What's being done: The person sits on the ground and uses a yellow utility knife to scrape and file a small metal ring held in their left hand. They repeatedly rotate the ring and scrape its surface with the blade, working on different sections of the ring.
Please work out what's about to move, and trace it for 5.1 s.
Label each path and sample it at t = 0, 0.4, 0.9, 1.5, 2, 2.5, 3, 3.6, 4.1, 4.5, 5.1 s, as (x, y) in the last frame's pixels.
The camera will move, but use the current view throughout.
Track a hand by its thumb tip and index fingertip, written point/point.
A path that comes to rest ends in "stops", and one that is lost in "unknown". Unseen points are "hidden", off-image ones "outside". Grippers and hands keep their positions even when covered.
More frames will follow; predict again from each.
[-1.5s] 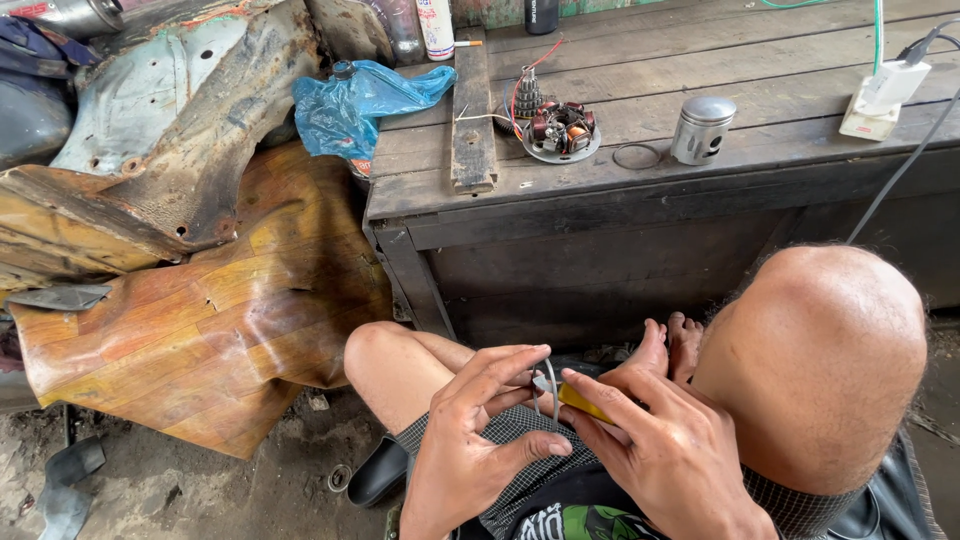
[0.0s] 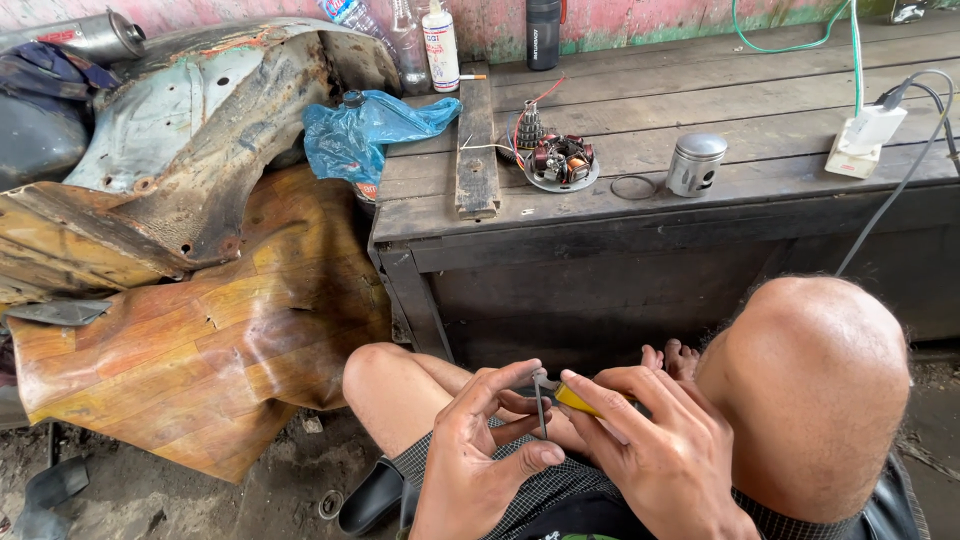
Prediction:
thin metal ring: (540, 407) (537, 406) (539, 407) (536, 414) (534, 394) (543, 398) (507, 390) (490, 407) (508, 446) (512, 456) (511, 458)
yellow utility knife: (576, 401) (576, 397) (575, 397) (581, 393) (579, 409) (577, 400) (624, 382) (575, 403) (579, 435) (590, 445) (579, 450)
left hand: (564, 444)/(540, 363) (560, 443)/(539, 368) (548, 429)/(544, 381) (523, 397)/(540, 402) (551, 423)/(541, 365) (562, 425)/(546, 369) (516, 416)/(502, 343) (519, 443)/(480, 365) (533, 486)/(491, 398) (528, 489)/(494, 405) (529, 484)/(488, 408)
right hand: (571, 402)/(570, 373) (570, 398)/(568, 374) (576, 397)/(564, 375) (579, 389)/(559, 377) (566, 429)/(571, 387) (567, 416)/(570, 380) (632, 410)/(602, 350) (579, 435)/(565, 392) (584, 464)/(560, 417) (589, 473)/(590, 446) (578, 474)/(577, 442)

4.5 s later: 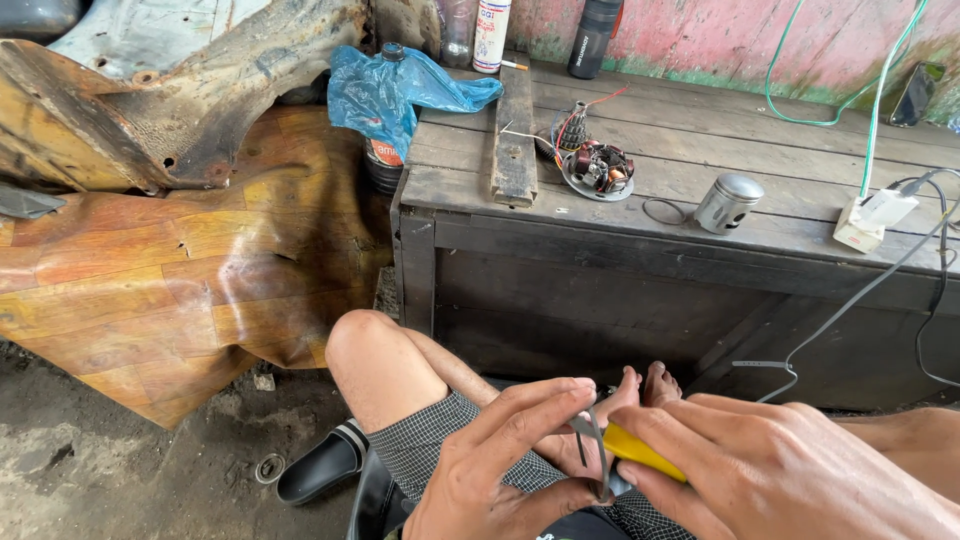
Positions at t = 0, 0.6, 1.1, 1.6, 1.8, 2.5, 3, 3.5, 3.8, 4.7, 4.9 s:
thin metal ring: (591, 447) (588, 449) (597, 457) (606, 468) (601, 471) (573, 465) (572, 466) (572, 471) stops
yellow utility knife: (639, 450) (635, 453) (641, 458) (651, 470) (647, 478) (617, 424) (611, 419) (616, 421) (619, 425) (613, 436) (613, 432)
left hand: (597, 484)/(583, 392) (596, 479)/(576, 393) (596, 485)/(588, 406) (597, 483)/(598, 417) (594, 483)/(595, 419) (582, 486)/(564, 405) (580, 489)/(560, 404) (581, 496)/(560, 410) (584, 493)/(560, 407) (588, 496)/(565, 411) (592, 497)/(562, 413)
right hand: (634, 478)/(639, 451) (630, 477)/(635, 445) (632, 483)/(645, 463) (643, 494)/(655, 470) (641, 498)/(649, 475) (645, 463)/(610, 423) (629, 464)/(613, 431) (631, 469)/(613, 429) (636, 470)/(615, 420) (627, 473)/(611, 442) (629, 468)/(613, 438)

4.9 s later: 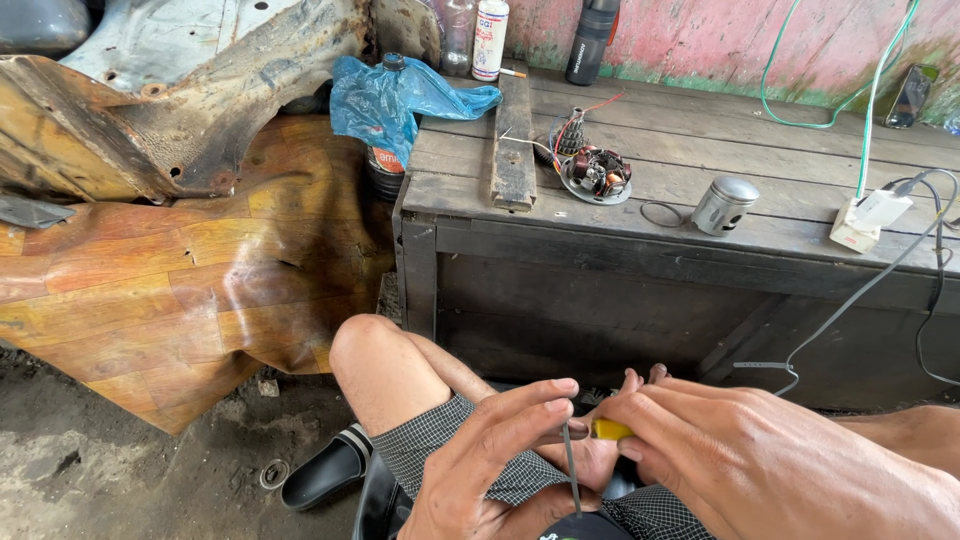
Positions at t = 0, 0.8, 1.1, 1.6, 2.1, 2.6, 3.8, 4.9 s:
thin metal ring: (571, 468) (573, 471) (574, 473) (574, 471) (575, 472) (575, 474) (585, 459) (568, 441)
yellow utility knife: (610, 429) (610, 419) (608, 426) (613, 425) (612, 426) (613, 428) (633, 460) (630, 419)
left hand: (589, 491)/(558, 408) (586, 491)/(565, 410) (588, 491)/(564, 413) (591, 495)/(563, 412) (588, 497)/(562, 415) (590, 494)/(564, 416) (605, 484)/(575, 400) (600, 510)/(560, 386)
right hand: (626, 464)/(610, 435) (632, 463)/(618, 430) (625, 460)/(606, 430) (630, 465)/(611, 428) (627, 465)/(609, 428) (627, 465)/(610, 431) (641, 485)/(624, 438) (661, 409)/(617, 383)

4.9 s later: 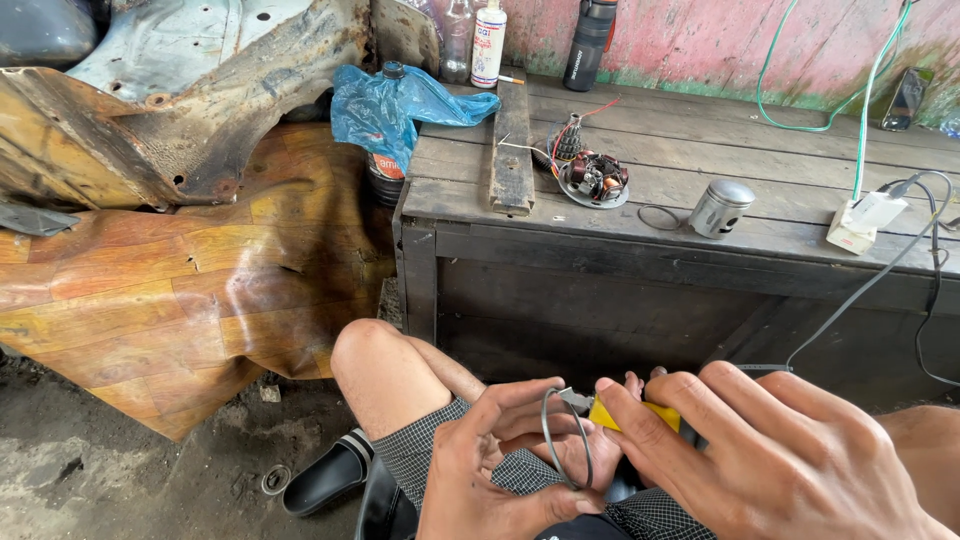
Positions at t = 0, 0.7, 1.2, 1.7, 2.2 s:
left hand: (598, 504)/(559, 385) (584, 456)/(568, 375) (598, 474)/(569, 395) (549, 438)/(580, 422) (555, 425)/(619, 434)
right hand: (657, 405)/(614, 380) (639, 457)/(622, 401) (649, 425)/(620, 377) (636, 417)/(617, 366) (589, 412)/(605, 407)

